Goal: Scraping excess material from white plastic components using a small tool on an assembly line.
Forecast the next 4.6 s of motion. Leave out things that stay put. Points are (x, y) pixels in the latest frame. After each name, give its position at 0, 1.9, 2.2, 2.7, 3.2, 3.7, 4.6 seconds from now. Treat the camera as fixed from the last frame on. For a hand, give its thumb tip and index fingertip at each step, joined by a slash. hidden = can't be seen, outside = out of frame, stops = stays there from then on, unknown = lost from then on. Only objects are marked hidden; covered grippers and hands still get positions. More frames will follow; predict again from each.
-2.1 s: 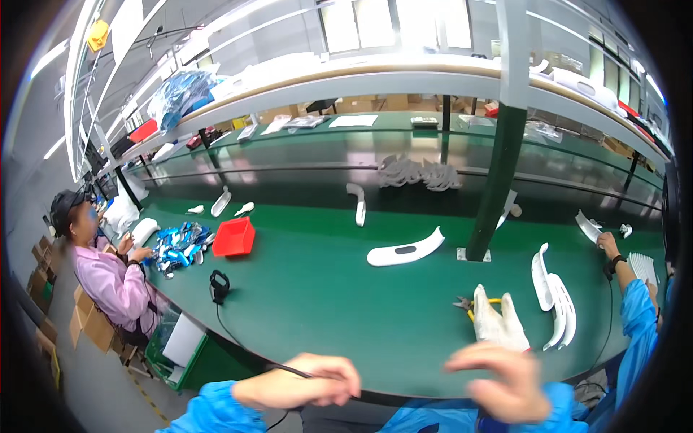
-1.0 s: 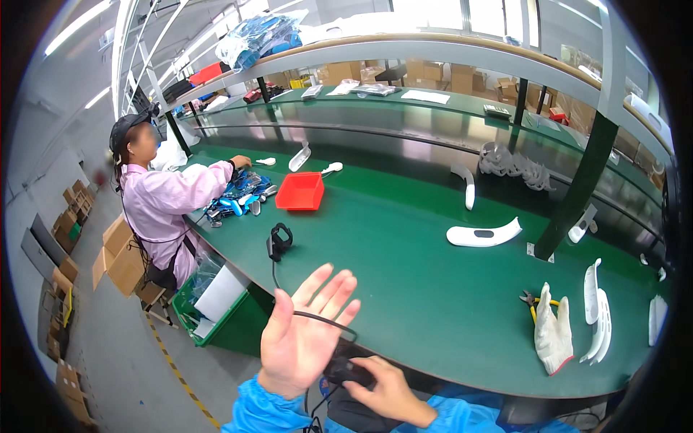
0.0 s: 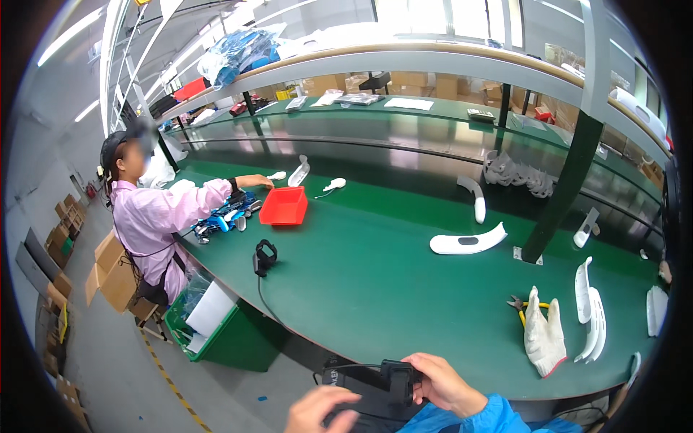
black strap-on camera with cable: (398, 379) hidden hidden (522, 398) (275, 338) (220, 361) (264, 360)
black strap-on camera with cable: (263, 259) (263, 259) (263, 259) (263, 259) (263, 259) (263, 259) (464, 392)
left hand: (356, 411)/(356, 396) (368, 422)/(385, 419) outside (342, 407)/(340, 394) (301, 386)/(257, 328) (216, 370)/(208, 353) (285, 364)/(293, 354)

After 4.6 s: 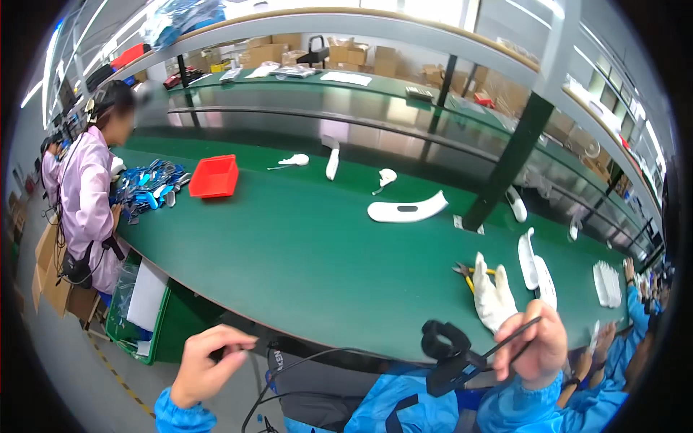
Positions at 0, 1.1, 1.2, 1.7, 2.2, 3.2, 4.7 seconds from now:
black strap-on camera with cable: (450, 359) (508, 351) (503, 350) (481, 348) (498, 319) (502, 331) (472, 364)
left hand: (243, 353)/(250, 340) (478, 374)/(489, 341) (477, 363)/(480, 343) (476, 329)/(466, 347) (473, 357)/(480, 339) (469, 381)/(475, 374) (462, 367)/(461, 361)
right hand: (550, 321)/(530, 334) (544, 352)/(540, 353) (541, 352)/(534, 351) (478, 375)/(473, 362) (479, 357)/(475, 329) (496, 361)/(489, 341) (459, 387)/(465, 375)

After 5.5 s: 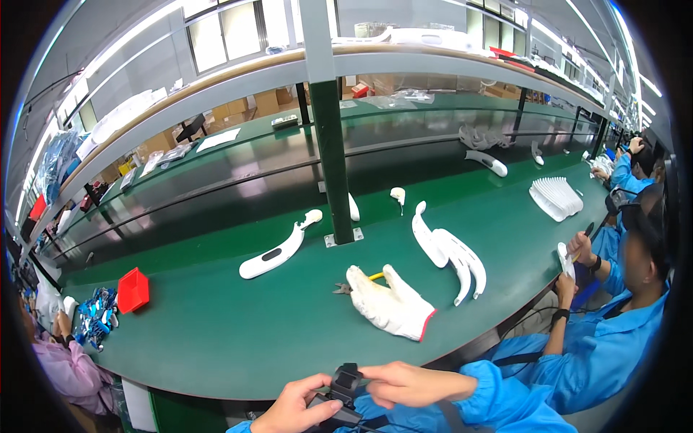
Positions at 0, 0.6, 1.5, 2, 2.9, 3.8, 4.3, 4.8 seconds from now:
black strap-on camera with cable: hidden hidden hidden hidden hidden (274, 418) (248, 394) (251, 394)
black strap-on camera with cable: (343, 394) (348, 384) (350, 381) (335, 383) hidden hidden hidden hidden
left hand: (345, 405)/(349, 387) (349, 395)/(347, 374) (356, 401)/(348, 378) (338, 399)/(336, 368) (326, 389)/(333, 373) outside outside/(275, 391) (272, 425)/(267, 404)
right hand: (375, 390)/(348, 383) (351, 342)/(331, 319) (295, 278)/(318, 240) (298, 258)/(298, 248) (295, 292)/(292, 282) (290, 423)/(265, 393) (274, 416)/(275, 404) (299, 427)/(292, 411)

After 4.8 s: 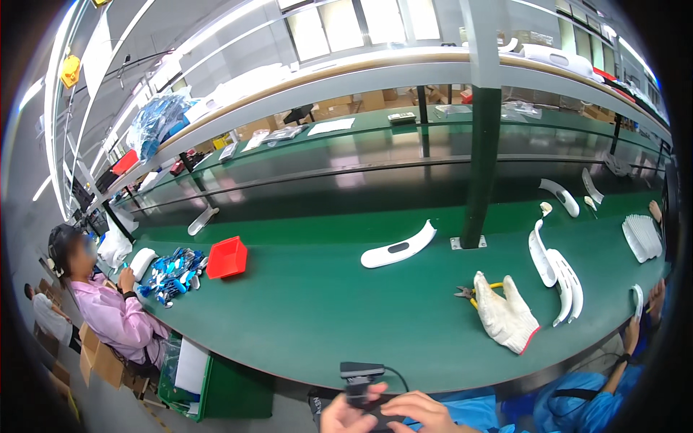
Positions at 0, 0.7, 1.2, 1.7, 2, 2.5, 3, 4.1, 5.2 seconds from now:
black strap-on camera with cable: (362, 383) (367, 390) (381, 400) (387, 404) (397, 394) (385, 391) (375, 390) (343, 392) (369, 394)
left hand: (374, 418)/(375, 396) (362, 403)/(395, 392) (365, 396)/(372, 390) (379, 401)/(380, 391) (380, 409)/(389, 390) (368, 378)/(369, 343) (384, 361)/(369, 329) (353, 301)/(351, 292) (368, 250)/(365, 234)
right hand: (398, 423)/(400, 406) (391, 411)/(391, 391) (419, 394)/(408, 378) (388, 421)/(394, 399) (386, 408)/(397, 387) (376, 406)/(385, 393) (376, 387)/(376, 387) (346, 392)/(349, 395) (378, 395)/(378, 383)

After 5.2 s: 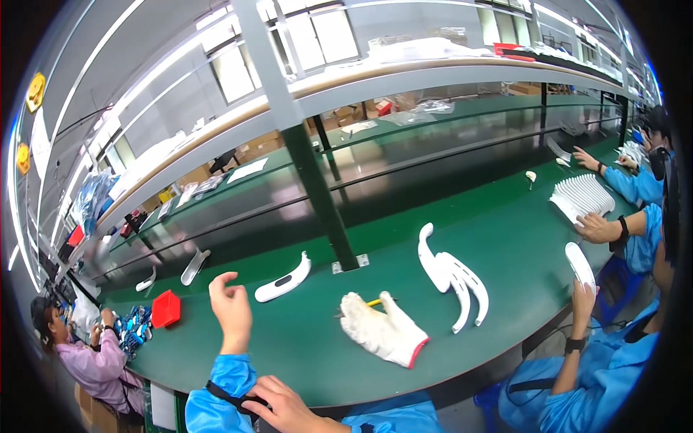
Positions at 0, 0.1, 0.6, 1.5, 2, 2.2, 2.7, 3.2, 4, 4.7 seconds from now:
white work glove with red cuff: (383, 330) (383, 330) (381, 326) (352, 329) (328, 311) (320, 307) (288, 303) hidden hidden hidden
left hand: (239, 288)/(235, 276) (236, 286)/(235, 277) (399, 363)/(388, 346) (340, 363)/(336, 362) (333, 353)/(328, 346) (324, 342)/(321, 337) (305, 338)/(303, 335) (311, 346)/(308, 342) (334, 348)/(333, 346) (350, 350)/(346, 345)
right hand: (249, 404)/(253, 395) (257, 405)/(260, 395) (429, 349)/(427, 330) (348, 375)/(342, 374) (325, 325)/(319, 324) (323, 317)/(317, 317) (391, 296)/(376, 294) (513, 254)/(485, 248) (312, 267)/(285, 269) (348, 248)/(318, 240)

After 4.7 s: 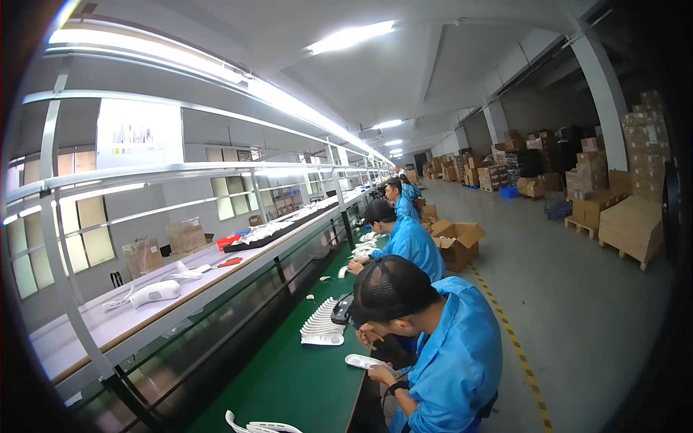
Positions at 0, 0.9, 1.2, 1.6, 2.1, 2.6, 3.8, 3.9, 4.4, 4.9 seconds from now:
curved white plastic part: hidden hidden hidden hidden hidden hidden hidden hidden (123, 426) outside
right hand: outside outside outside outside outside outside (199, 432)/(196, 429) (204, 432)/(202, 428) outside outside

